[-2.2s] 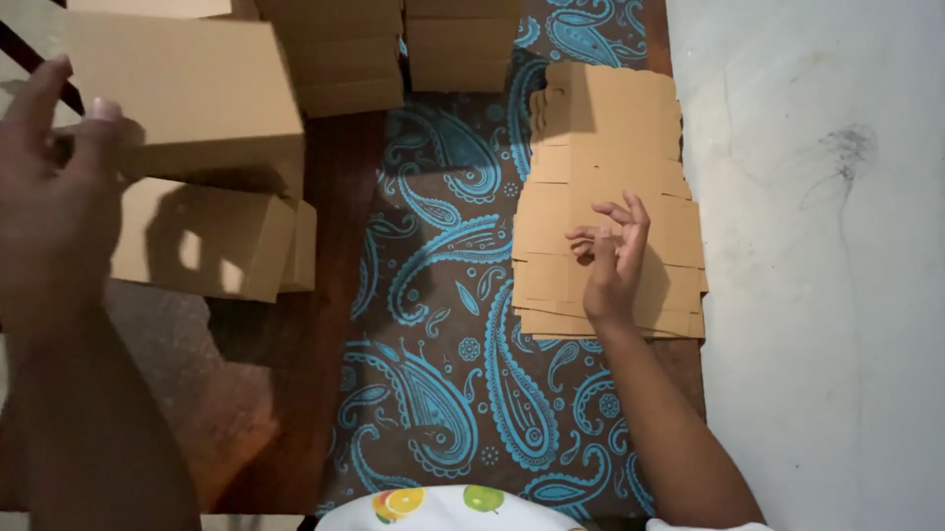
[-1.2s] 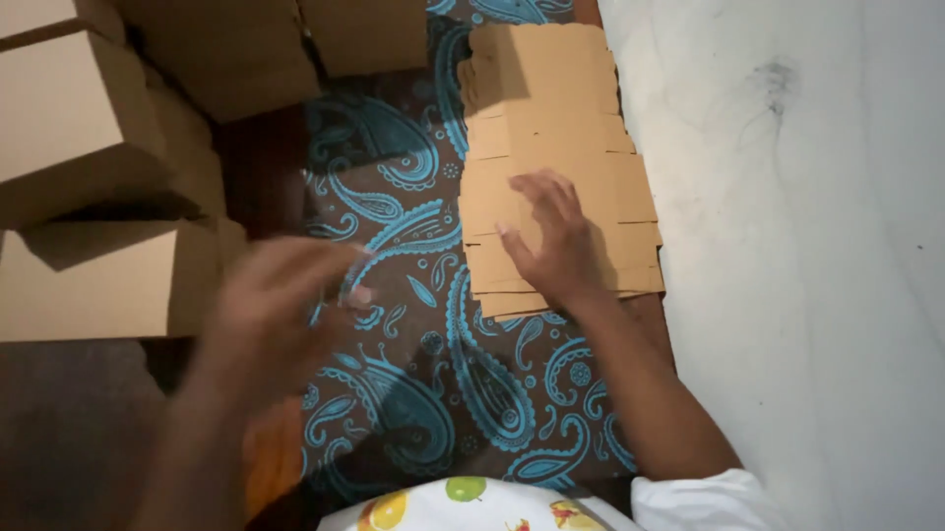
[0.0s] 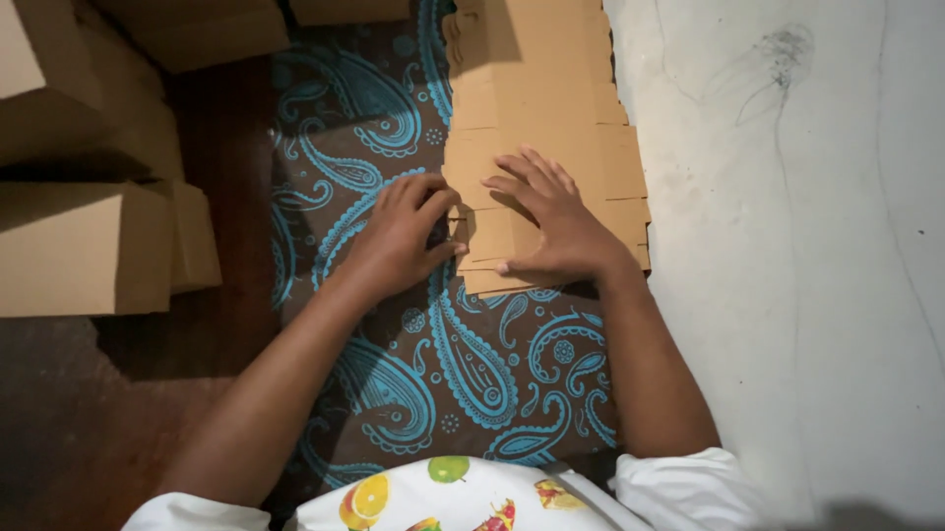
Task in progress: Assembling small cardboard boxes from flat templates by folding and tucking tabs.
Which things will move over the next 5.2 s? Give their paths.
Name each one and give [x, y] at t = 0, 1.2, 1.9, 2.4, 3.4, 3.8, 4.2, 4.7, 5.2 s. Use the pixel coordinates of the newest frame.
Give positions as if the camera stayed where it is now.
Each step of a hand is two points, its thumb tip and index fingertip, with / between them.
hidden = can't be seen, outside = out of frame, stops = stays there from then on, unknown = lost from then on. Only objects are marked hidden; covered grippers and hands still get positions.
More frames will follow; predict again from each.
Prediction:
flat cardboard box template: [543, 130] [538, 117] [599, 78] [733, 34] [431, 231] [421, 244] stops
left hand: [455, 249]/[457, 207] [457, 251]/[449, 192] [464, 247]/[459, 210] [468, 247]/[465, 196] [357, 160]/[312, 101] [354, 189]/[338, 104] [377, 139]/[342, 82] [345, 134]/[321, 72] [331, 116]/[348, 100]
right hand: [498, 282]/[483, 188] [535, 208]/[535, 206] [678, 175]/[674, 125] [773, 192]/[912, 193] [528, 348]/[510, 321] [550, 262]/[544, 217] [469, 107]/[488, 62] [477, 108]/[487, 50] [481, 107]/[461, 87]

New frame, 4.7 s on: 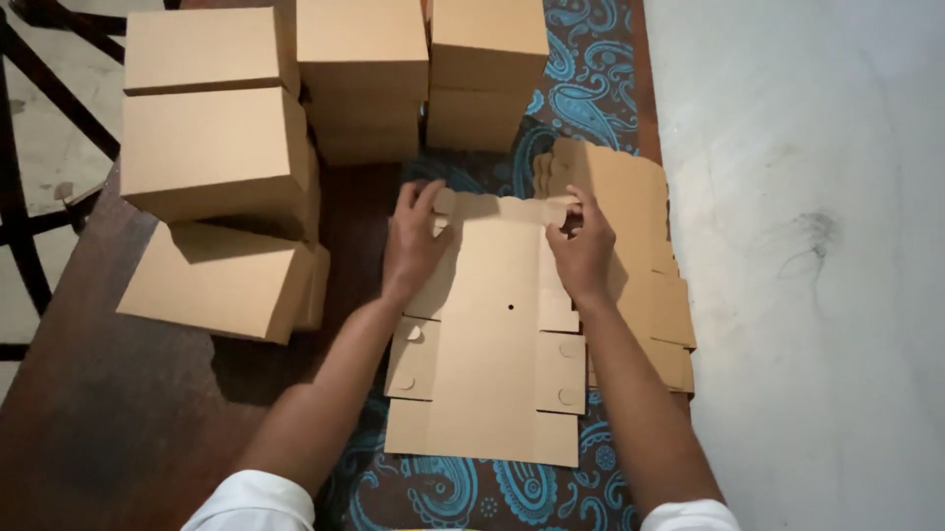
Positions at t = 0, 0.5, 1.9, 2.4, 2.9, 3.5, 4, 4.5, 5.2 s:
flat cardboard box template: [489, 326] [492, 329] [498, 343] [511, 287] [499, 289] [492, 302] [488, 292] [480, 248] [476, 289]
left hand: [447, 232]/[443, 186] [439, 218]/[457, 209] [470, 244]/[469, 217] [508, 292]/[511, 264] [529, 365]/[527, 367] [496, 284]/[480, 235] [451, 232]/[450, 192] [501, 335]/[500, 308] [520, 421]/[522, 432]
right hand: [555, 229]/[571, 189] [559, 230]/[546, 213] [529, 240]/[519, 234] [567, 210]/[552, 195] [535, 292]/[528, 290] [499, 259]/[501, 233] [514, 337]/[494, 230] [536, 249]/[536, 208] [513, 327]/[505, 286]

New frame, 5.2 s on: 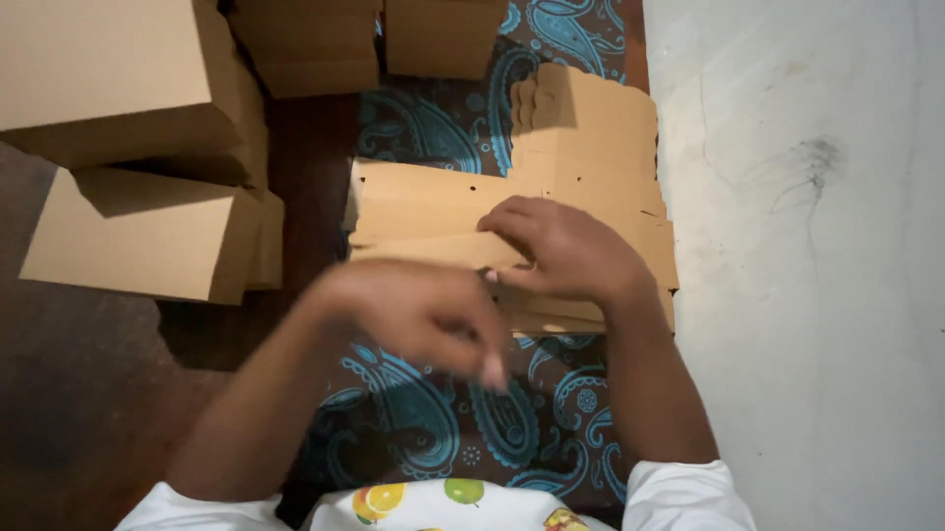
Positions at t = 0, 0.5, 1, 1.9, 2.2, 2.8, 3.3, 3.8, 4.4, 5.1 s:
flat cardboard box template: [450, 236] [452, 247] [450, 251] [448, 248] [445, 253] [445, 254] [446, 250] [446, 249] [450, 247] [473, 206]
left hand: [501, 378]/[504, 388] [456, 233]/[448, 195] [426, 211]/[420, 193] [471, 210]/[471, 198] [471, 209]/[464, 201] [476, 219]/[470, 198] [471, 192]/[474, 189] [464, 195]/[468, 188] [452, 188]/[456, 185] [407, 110]/[414, 121]
right hand: [491, 276]/[482, 231] [477, 308]/[472, 246] [479, 306]/[480, 257] [469, 342]/[443, 271] [476, 341]/[439, 278] [462, 331]/[418, 295] [422, 313]/[375, 309] [441, 340]/[375, 290] [435, 306]/[375, 292] [537, 160]/[551, 120]

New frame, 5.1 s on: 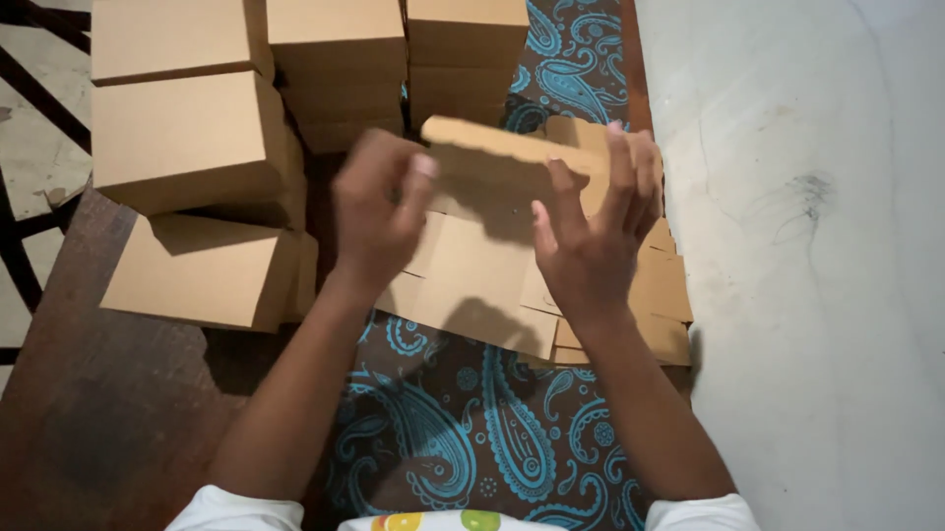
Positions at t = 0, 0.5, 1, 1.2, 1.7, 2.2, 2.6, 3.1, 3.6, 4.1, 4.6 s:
flat cardboard box template: [484, 239] [486, 237] [488, 222] [489, 221] [488, 221] [490, 220] [490, 239] [485, 272] [486, 287] [482, 289] [483, 295]
left hand: [425, 157]/[431, 165] [458, 258]/[458, 251] [476, 296]/[467, 276] [446, 278]/[458, 259] [427, 295]/[455, 245] [461, 303]/[465, 254] [480, 279]/[479, 263] [504, 268]/[500, 232] [481, 252]/[477, 213] [475, 255]/[456, 172] [483, 259]/[468, 189]
right hand: [542, 197]/[552, 162] [478, 357]/[457, 274] [482, 307]/[482, 308] [489, 273]/[491, 265] [515, 306]/[518, 262] [533, 303]/[527, 275] [499, 354]/[477, 337] [521, 265]/[520, 236] [548, 215]/[571, 168] [539, 230]/[543, 170] [529, 240]/[537, 170]

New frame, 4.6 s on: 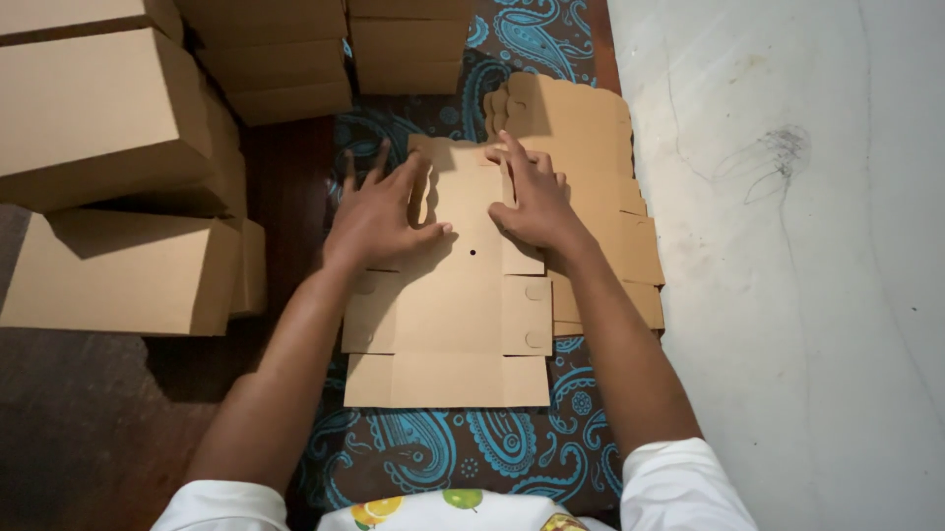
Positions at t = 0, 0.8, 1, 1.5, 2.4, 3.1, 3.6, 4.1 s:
flat cardboard box template: [452, 273] [450, 292] [451, 294] [446, 274] [449, 254] [448, 229] [458, 230] [460, 229]
left hand: [449, 235]/[428, 159] [412, 184]/[411, 160] [404, 185]/[409, 176] [403, 196]/[410, 174] [402, 198]/[409, 181] [386, 214]/[360, 183] [415, 217]/[426, 197] [401, 218]/[411, 213]
right hand: [497, 211]/[501, 134] [519, 175]/[533, 150] [524, 169]/[536, 162] [500, 199]/[497, 174] [498, 213]/[485, 181] [508, 218]/[525, 179] [495, 206]/[486, 199] [498, 204]/[491, 193]

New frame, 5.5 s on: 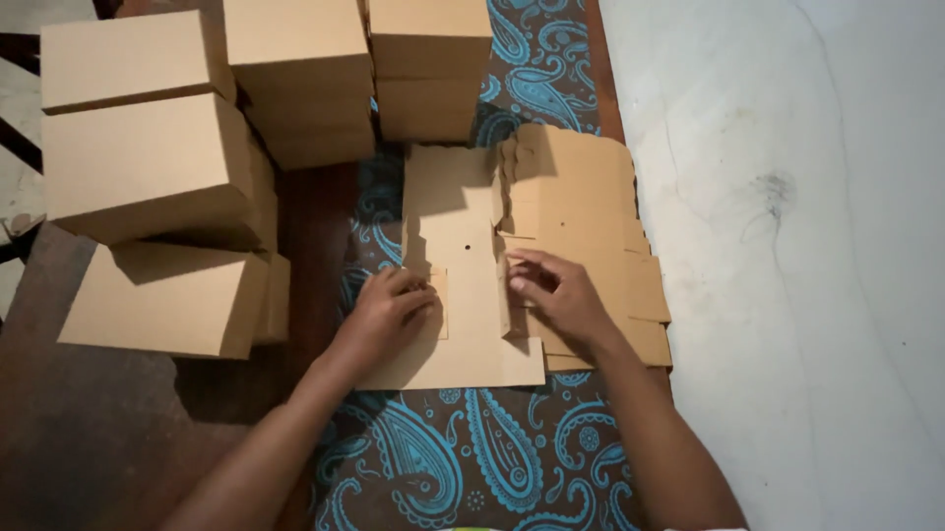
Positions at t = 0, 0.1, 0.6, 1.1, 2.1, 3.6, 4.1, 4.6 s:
left hand: [427, 313]/[434, 305] [423, 313]/[426, 301] [412, 303]/[419, 306] [411, 326]/[422, 309] [395, 359]/[391, 317] [394, 359]/[377, 353] [433, 384]/[443, 373] [462, 402]/[458, 381]
right hand: [509, 289]/[506, 258] [501, 302]/[495, 264] [497, 288]/[491, 280] [497, 341]/[490, 288] [516, 344]/[513, 311] [495, 370]/[491, 359] [495, 365]/[490, 354] [484, 390]/[481, 352]

